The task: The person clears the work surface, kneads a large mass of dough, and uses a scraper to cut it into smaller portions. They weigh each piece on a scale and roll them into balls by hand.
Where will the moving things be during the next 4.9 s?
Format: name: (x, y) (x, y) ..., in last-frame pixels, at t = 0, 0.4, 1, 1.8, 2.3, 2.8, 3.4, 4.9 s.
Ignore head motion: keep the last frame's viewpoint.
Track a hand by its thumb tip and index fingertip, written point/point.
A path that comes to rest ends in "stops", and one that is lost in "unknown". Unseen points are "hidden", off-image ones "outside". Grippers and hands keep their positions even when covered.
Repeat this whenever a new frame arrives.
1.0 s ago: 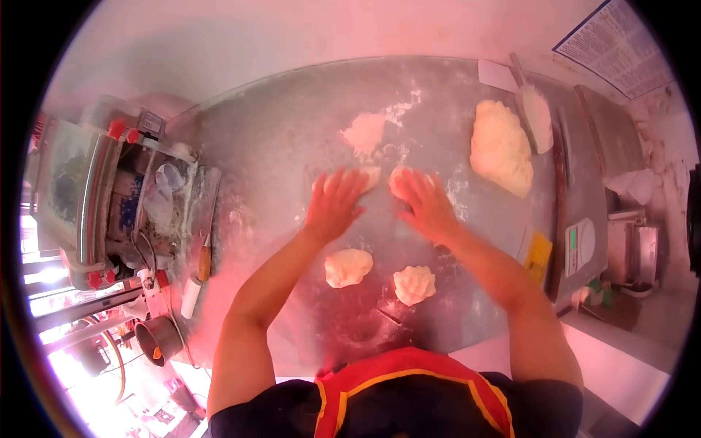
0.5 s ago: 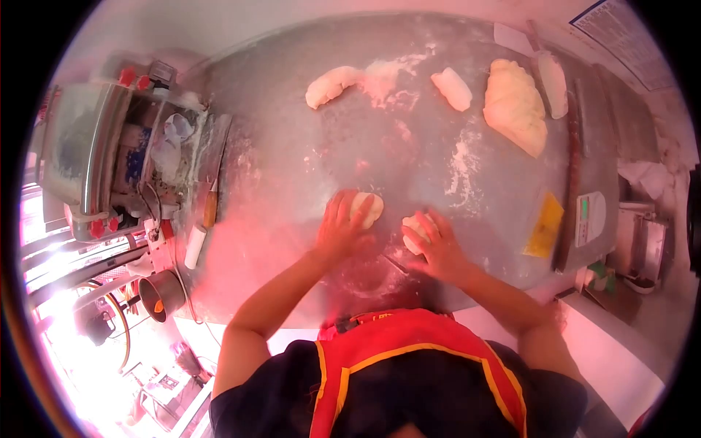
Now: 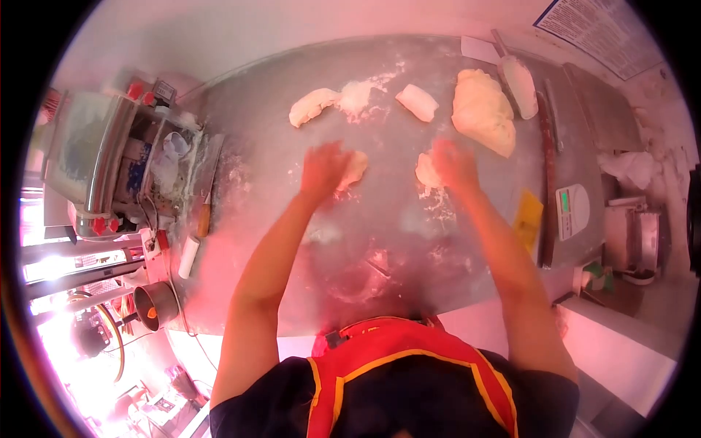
oval dough piece: (348, 169) (362, 207) (370, 200) (309, 183) (309, 183) (309, 183) (310, 179) (295, 196)
round dough piece: (430, 170) (424, 206) (421, 198) (400, 215) (404, 211) (437, 210) (333, 266) (327, 261)
left hand: (351, 172)/(345, 148) (382, 230)/(384, 206) (386, 236)/(388, 203) (408, 206)/(400, 182) (403, 198)/(400, 172) (423, 220)/(423, 202) (317, 195)/(299, 171) (276, 203)/(260, 193)
right hand: (431, 165)/(434, 148) (406, 229)/(406, 207) (404, 242)/(402, 207) (394, 201)/(398, 177) (402, 191)/(405, 169) (446, 221)/(447, 203) (343, 252)/(345, 223) (413, 108)/(423, 85)

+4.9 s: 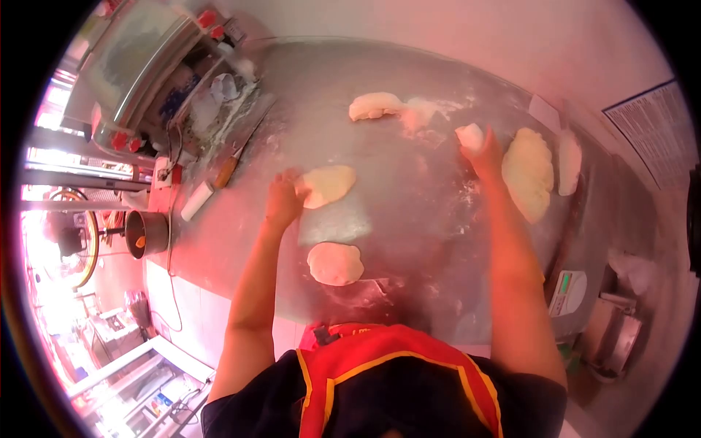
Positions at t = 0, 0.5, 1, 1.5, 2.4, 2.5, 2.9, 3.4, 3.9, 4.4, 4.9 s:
long dough piece: (375, 105) (375, 105) (375, 105) (375, 105) (422, 165) (426, 193) (422, 204) (410, 225) (393, 225) (380, 220) (393, 198)
small dough piece: (472, 139) (424, 207) (422, 202) (411, 237) (411, 276) stops
left hand: (306, 185)/(294, 169) (421, 204)/(418, 183) (422, 186)/(423, 166) (404, 228)/(408, 201) (417, 177)/(417, 158) (424, 206)/(431, 190) (425, 195)/(425, 175) (412, 218)/(413, 208) (382, 226)/(383, 212) (370, 225)/(367, 213) (372, 194)/(374, 175)
right hand: (467, 146)/(485, 128) (428, 199)/(431, 181) (429, 178)/(438, 162) (401, 225)/(411, 200) (459, 189)/(473, 172) (445, 176)/(454, 160) (429, 189)/(431, 174) (413, 222)/(420, 205) (402, 117)/(407, 95) (441, 133)/(453, 124) (422, 197)/(426, 173)

